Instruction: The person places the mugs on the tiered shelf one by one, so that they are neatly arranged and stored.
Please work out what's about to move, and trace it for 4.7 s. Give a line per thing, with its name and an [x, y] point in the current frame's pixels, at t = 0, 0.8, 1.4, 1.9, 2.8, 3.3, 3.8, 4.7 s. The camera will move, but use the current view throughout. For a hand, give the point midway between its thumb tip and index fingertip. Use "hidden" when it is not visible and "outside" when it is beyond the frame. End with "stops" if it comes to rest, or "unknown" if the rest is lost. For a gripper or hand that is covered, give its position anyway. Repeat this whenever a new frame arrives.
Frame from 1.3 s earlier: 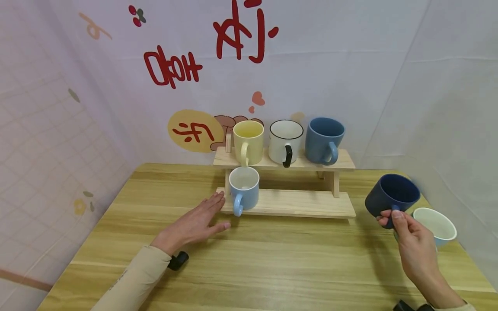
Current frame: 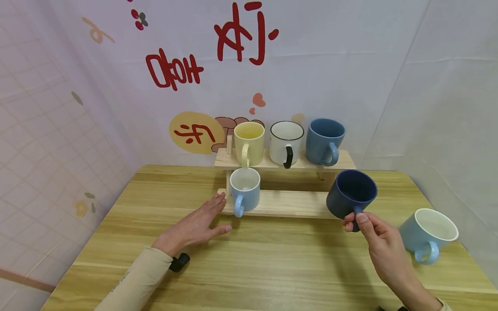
dark navy blue mug: [351, 195] [316, 197] [293, 197] [280, 195] [278, 188] stops
right hand: [355, 220] [320, 224] [296, 220] [282, 215] [276, 206] [299, 213] [362, 220] [449, 233]

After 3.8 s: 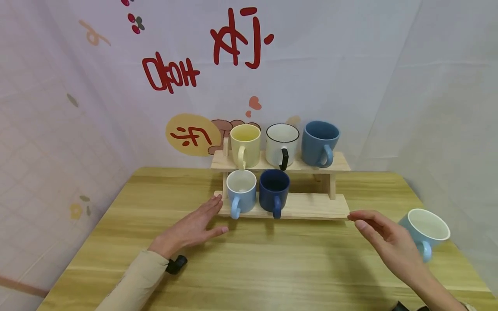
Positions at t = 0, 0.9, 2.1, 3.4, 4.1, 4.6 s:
large light blue mug with white interior: [424, 231] [424, 231] [424, 231] [428, 221] [390, 206] [341, 199]
right hand: [356, 221] [440, 232] [436, 255] [439, 245] [400, 235] [350, 224]

